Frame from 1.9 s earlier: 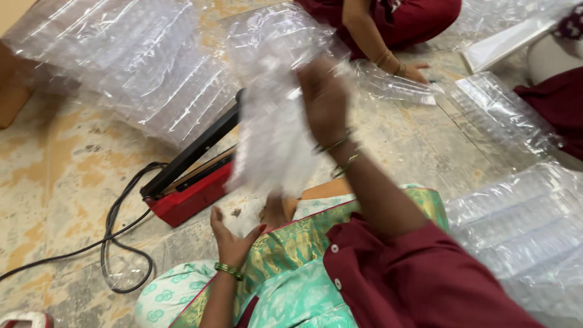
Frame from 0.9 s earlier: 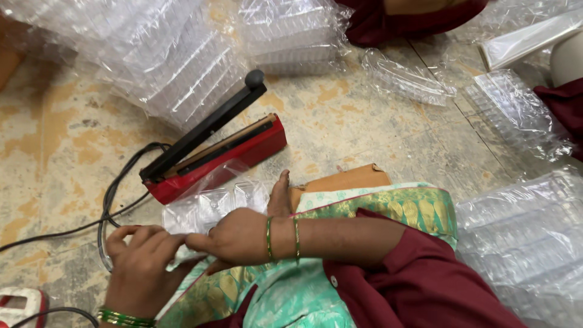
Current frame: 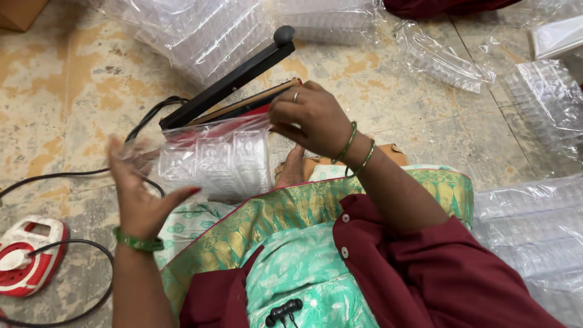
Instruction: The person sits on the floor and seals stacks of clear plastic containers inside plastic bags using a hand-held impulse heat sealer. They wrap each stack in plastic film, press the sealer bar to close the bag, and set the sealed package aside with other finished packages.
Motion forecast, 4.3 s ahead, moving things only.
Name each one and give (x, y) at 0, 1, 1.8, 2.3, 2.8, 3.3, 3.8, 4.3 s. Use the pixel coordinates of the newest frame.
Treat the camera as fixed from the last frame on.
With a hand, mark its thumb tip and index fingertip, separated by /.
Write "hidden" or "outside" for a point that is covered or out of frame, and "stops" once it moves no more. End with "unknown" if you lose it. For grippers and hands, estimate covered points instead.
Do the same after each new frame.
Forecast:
clear bag of stacked plastic containers: (215, 162) (298, 109) (336, 128) (293, 169) (276, 174) (285, 173) (293, 177) (288, 181)
red and black impulse heat sealer: (235, 102) (235, 102) (235, 102) (235, 102) (235, 102) (235, 102) (239, 111) (238, 116)
left hand: (193, 185)/(125, 136) (291, 11)/(262, 28) (305, 55)/(296, 56) (231, 97)/(224, 101) (218, 105)/(208, 109) (225, 101)/(216, 103) (230, 111)/(219, 113) (227, 118)/(216, 122)
right hand: (273, 130)/(280, 121) (297, 180)/(296, 158) (364, 157)/(359, 148) (329, 167)/(319, 162) (307, 176)/(301, 176) (302, 29)/(310, 32) (284, 45)/(288, 62) (284, 59)/(298, 77)

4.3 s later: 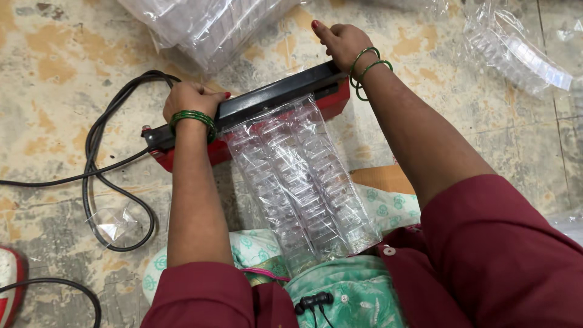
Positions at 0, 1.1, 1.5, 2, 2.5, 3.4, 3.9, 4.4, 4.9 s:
clear bag of stacked plastic containers: (301, 182) (300, 183) (292, 171) (285, 160) (319, 158) outside outside stops
left hand: (227, 97)/(213, 100) (223, 94)/(211, 99) (219, 78)/(209, 78) (259, 156)/(238, 156) (302, 212)/(284, 173) (317, 202)/(311, 182) (308, 206)/(306, 187) (255, 192)/(259, 177) (234, 194)/(232, 179)
right hand: (315, 24)/(326, 46) (310, 26)/(325, 49) (338, 40)/(355, 23) (310, 172)/(321, 156) (363, 213)/(361, 166) outside outside (549, 179)/(564, 177) outside

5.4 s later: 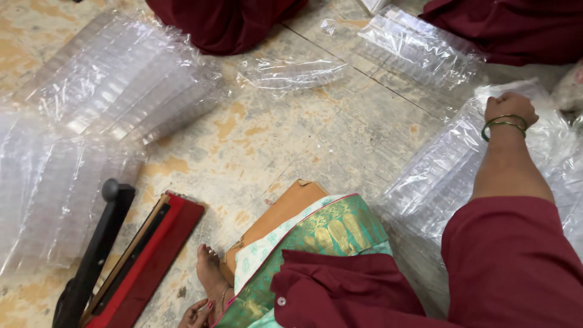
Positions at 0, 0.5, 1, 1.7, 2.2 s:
clear bag of stacked plastic containers: (451, 159) (430, 179) (184, 212) (240, 190) (230, 195)
left hand: (215, 296)/(210, 288) (219, 287)/(213, 273) (190, 280)/(177, 264) (223, 227)/(148, 174) (201, 239)/(189, 239)
right hand: (491, 99)/(497, 100) outside (258, 57)/(258, 62) (188, 196)/(194, 184) (257, 207)/(261, 191)

